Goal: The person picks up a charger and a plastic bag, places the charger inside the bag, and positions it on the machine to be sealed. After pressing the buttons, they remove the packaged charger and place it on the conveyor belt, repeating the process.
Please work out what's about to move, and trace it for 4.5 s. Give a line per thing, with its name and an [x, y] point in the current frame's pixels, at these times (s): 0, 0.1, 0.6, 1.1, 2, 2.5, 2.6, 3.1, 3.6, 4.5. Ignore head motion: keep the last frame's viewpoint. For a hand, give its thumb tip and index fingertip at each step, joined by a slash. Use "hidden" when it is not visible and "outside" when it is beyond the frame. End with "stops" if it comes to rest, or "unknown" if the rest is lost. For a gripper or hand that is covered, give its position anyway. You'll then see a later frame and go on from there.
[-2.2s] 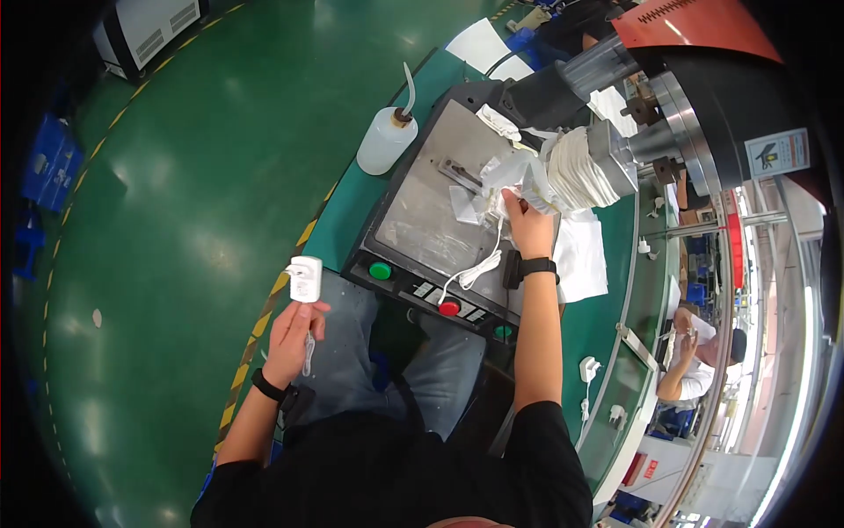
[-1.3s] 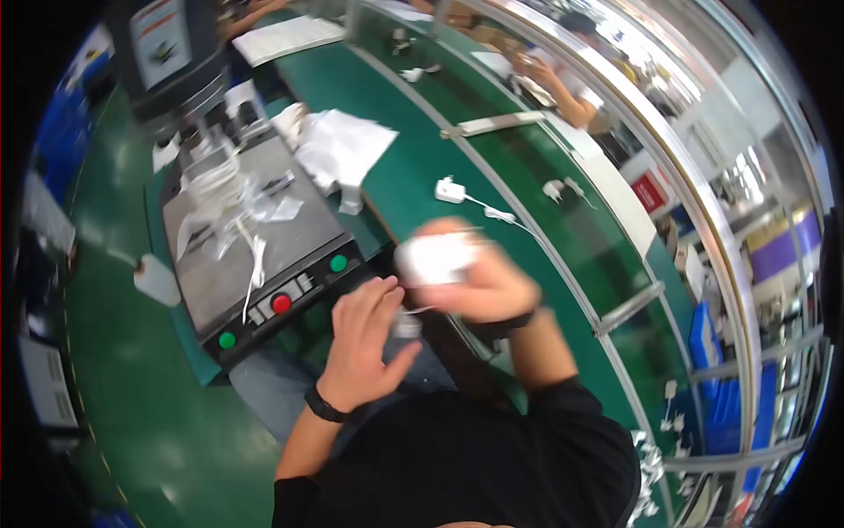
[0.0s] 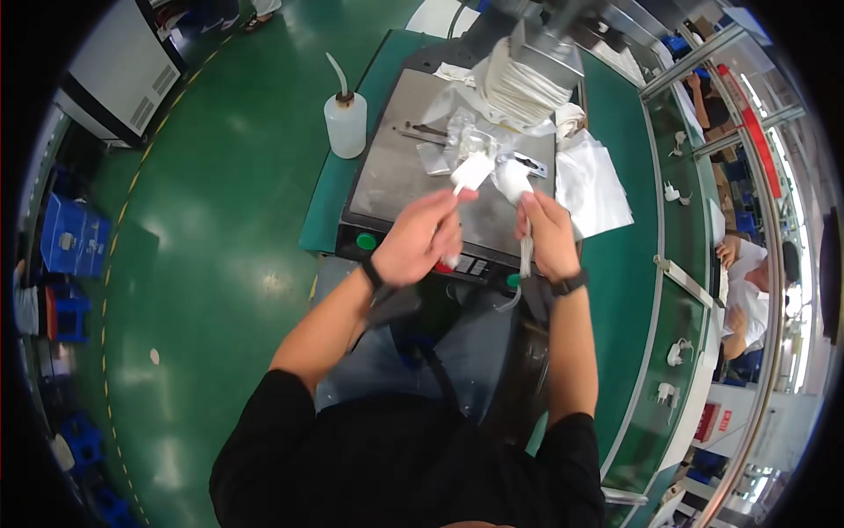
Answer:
white charger with cable: [472, 170] [418, 200] [361, 231] [533, 282] outside hidden hidden hidden hidden hidden
white charger with cable: [512, 178] [490, 153] [517, 147] [517, 147] [517, 147] [475, 153] [474, 151] [354, 279] [396, 183] outside
white charger with cable: [665, 393] [665, 393] [665, 393] [665, 393] [661, 387] [543, 190] [516, 161] [479, 151] [537, 141] [537, 141]
white charger with cable: [675, 354] [675, 354] [675, 354] [675, 354] [675, 354] [675, 354] [675, 354] [675, 354] [675, 354] [646, 401]
left hand: [448, 201]/[469, 204] [411, 245]/[432, 244] [389, 251]/[401, 256] [496, 318]/[498, 305] [447, 217]/[454, 205] [471, 159]/[470, 164] [470, 164]/[470, 173] [362, 302]/[374, 305] [355, 204]/[367, 215] [369, 165]/[361, 168]
right hand: [524, 194]/[515, 201] [495, 171]/[500, 167] [552, 239]/[545, 252] [503, 316]/[531, 275] [665, 387]/[667, 380] [557, 207]/[541, 210] [539, 175]/[523, 184] [481, 174]/[496, 156] [501, 259]/[502, 258] [657, 409]/[666, 409]

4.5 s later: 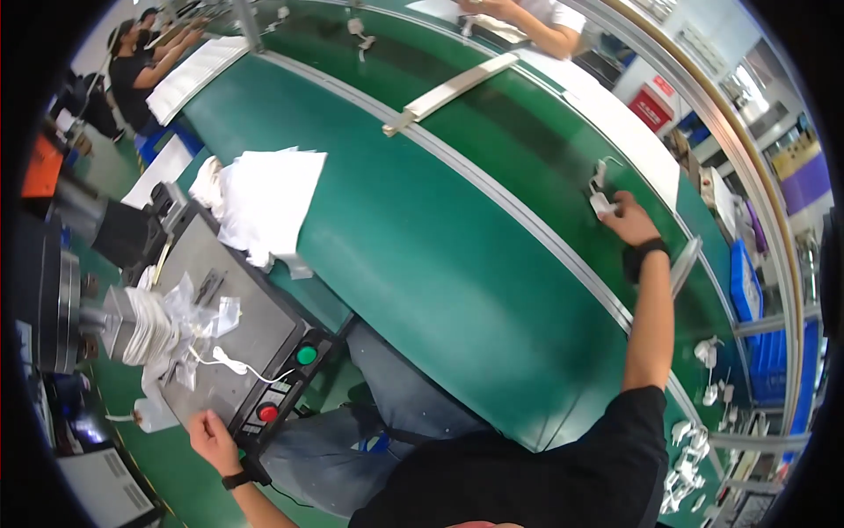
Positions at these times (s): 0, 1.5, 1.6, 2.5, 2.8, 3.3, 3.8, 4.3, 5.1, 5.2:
white charger with cable: [183, 338] [183, 338] [183, 338] [183, 338] [183, 338] [208, 382] [272, 527] [257, 471] [703, 335] [703, 335]
white charger with cable: [601, 205] [453, 284] [453, 284] [447, 306] [460, 289] [269, 344] [217, 346] [192, 343] stops
left hand: [211, 416]/[212, 421] [229, 419]/[226, 429] [230, 417]/[226, 427] [252, 444]/[252, 454] [234, 388]/[229, 387] [242, 352]/[255, 342] [280, 500]/[288, 491] [272, 460]/[283, 458] [280, 419]/[281, 416] [203, 407]/[207, 399]
right hand: [614, 213]/[623, 199] [450, 297]/[466, 271] [450, 298]/[466, 272] [465, 312]/[460, 282] [486, 270]/[475, 255] [300, 304]/[316, 316] [243, 337]/[234, 311] [344, 370]/[356, 366] [690, 281]/[692, 267] [643, 239]/[635, 218]

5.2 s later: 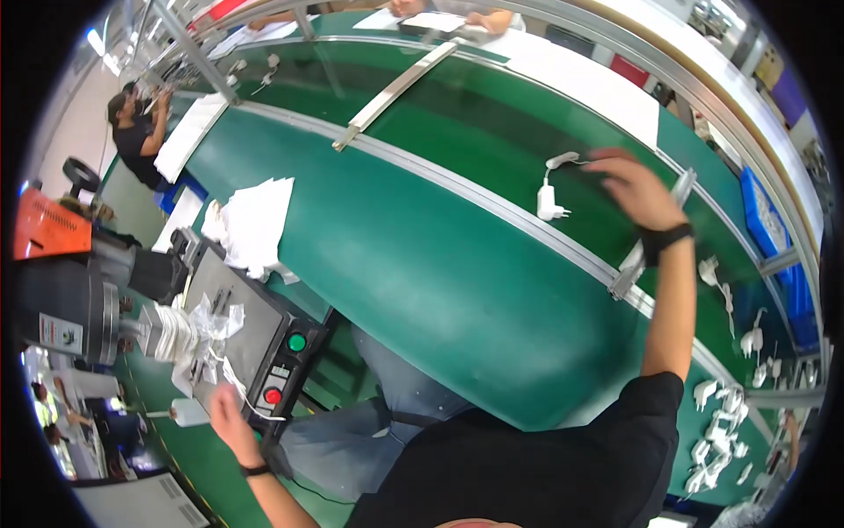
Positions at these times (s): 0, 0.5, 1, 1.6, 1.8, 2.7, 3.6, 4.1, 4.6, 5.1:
white charger with cable: [211, 347] [211, 347] [250, 400] [308, 452] [293, 404] [734, 309] hidden hidden hidden hidden
white charger with cable: [547, 202] [582, 228] [298, 324] [211, 370] [201, 349] [201, 349] [201, 349] [252, 461] [249, 473] [259, 451]
white charger with cable: hidden [484, 119] [484, 119] [484, 119] [484, 119] [484, 119] [465, 150] [228, 340] [229, 354] [214, 363]
left hand: [226, 395]/[230, 390] [229, 354]/[238, 348] [273, 423]/[276, 413] [302, 463]/[314, 457] [293, 424]/[304, 417] [339, 403]/[341, 401] [233, 374]/[240, 366] [316, 446]/[325, 443] [303, 461]/[306, 453] [297, 434]/[302, 427]
right hand: [611, 190]/[593, 168] [592, 216]/[578, 211] [335, 315]/[331, 308] [245, 353]/[239, 336] [361, 321]/[366, 329] [685, 207]/[684, 195] [495, 160]/[499, 166] [239, 330]/[242, 327] [262, 350]/[255, 331] [303, 330]/[324, 337]

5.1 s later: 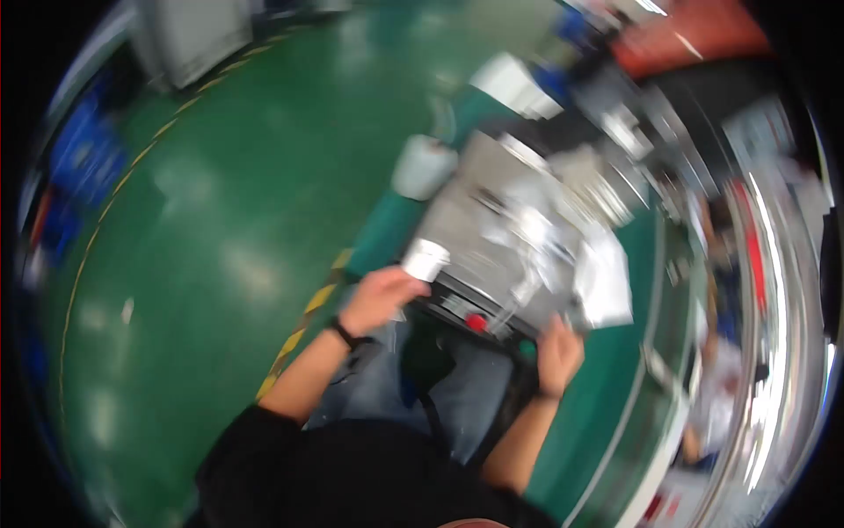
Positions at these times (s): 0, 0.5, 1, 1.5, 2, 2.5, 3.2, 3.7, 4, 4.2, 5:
white charger with cable: [425, 260] [655, 419] hidden hidden hidden hidden hidden hidden hidden hidden hidden
white charger with cable: [531, 227] [531, 227] [531, 227] [530, 229] [596, 461] outside outside hidden hidden hidden hidden
left hand: [414, 288]/[419, 291] [553, 420]/[572, 407] [468, 333]/[470, 330] [474, 272]/[469, 271] [462, 234]/[464, 227] [475, 216]/[473, 211] [495, 202]/[488, 193] [487, 198]/[480, 192] [486, 202]/[479, 197] [451, 189]/[445, 184] unknown
right hand: [552, 322]/[539, 337] [608, 428]/[625, 392] outside [509, 261]/[524, 265] [619, 481]/[616, 476] [616, 514]/[615, 512] outside outside outside [616, 422]/[621, 414] [671, 306]/[666, 304]

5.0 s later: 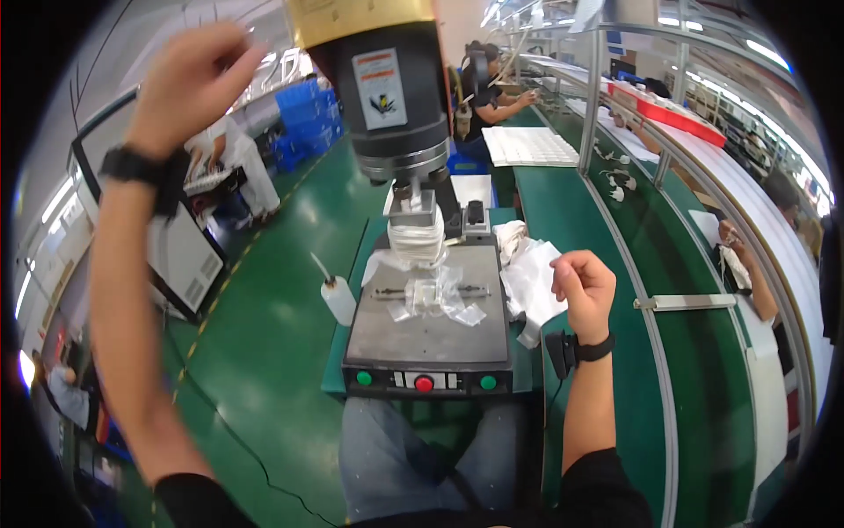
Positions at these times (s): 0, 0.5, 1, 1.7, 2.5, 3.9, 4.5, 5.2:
white charger with cable: hidden hidden hidden hidden [720, 390] [720, 390] [720, 390] [746, 425]
left hand: [253, 58]/[236, 62] outside outside [416, 343]/[413, 334] [396, 318]/[398, 312] [396, 335]/[394, 328] [404, 318]/[404, 312] [417, 314]/[425, 315]
right hand: [553, 271]/[550, 274] [540, 276]/[538, 280] [481, 328]/[480, 324] [637, 417]/[648, 425] [579, 248]/[579, 267] [562, 272]/[566, 276] [591, 277]/[597, 267] [734, 430]/[736, 433]

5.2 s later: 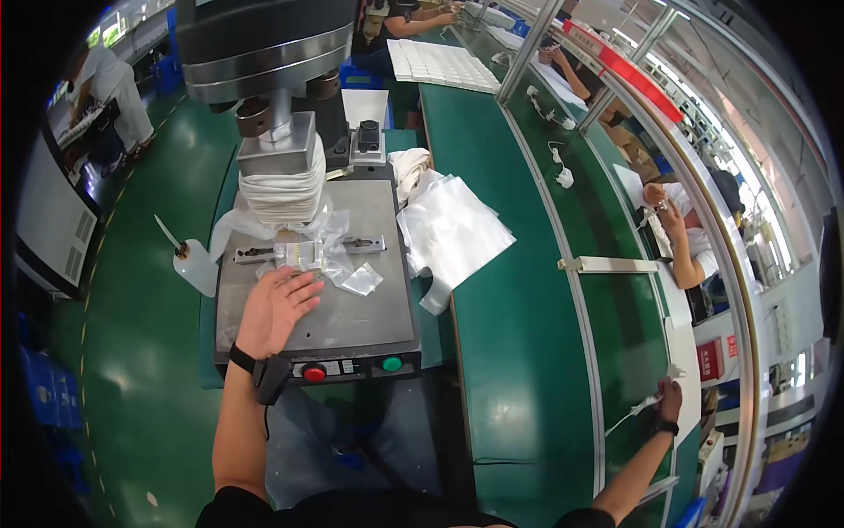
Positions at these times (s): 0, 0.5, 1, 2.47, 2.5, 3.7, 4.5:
white charger with cable: [674, 374] [356, 270] [329, 237] [315, 252] stops
left hand: [283, 271]/[295, 269] [365, 423]/[361, 420] [250, 393]/[225, 372] [262, 271]/[268, 274] [265, 270]/[271, 273] [259, 257]/[265, 264] [298, 262]/[303, 268]
right hand: [664, 379]/[664, 380] [379, 278]/[369, 286] [338, 259]/[352, 244] outside outside [618, 294]/[715, 249] [617, 285]/[614, 271]

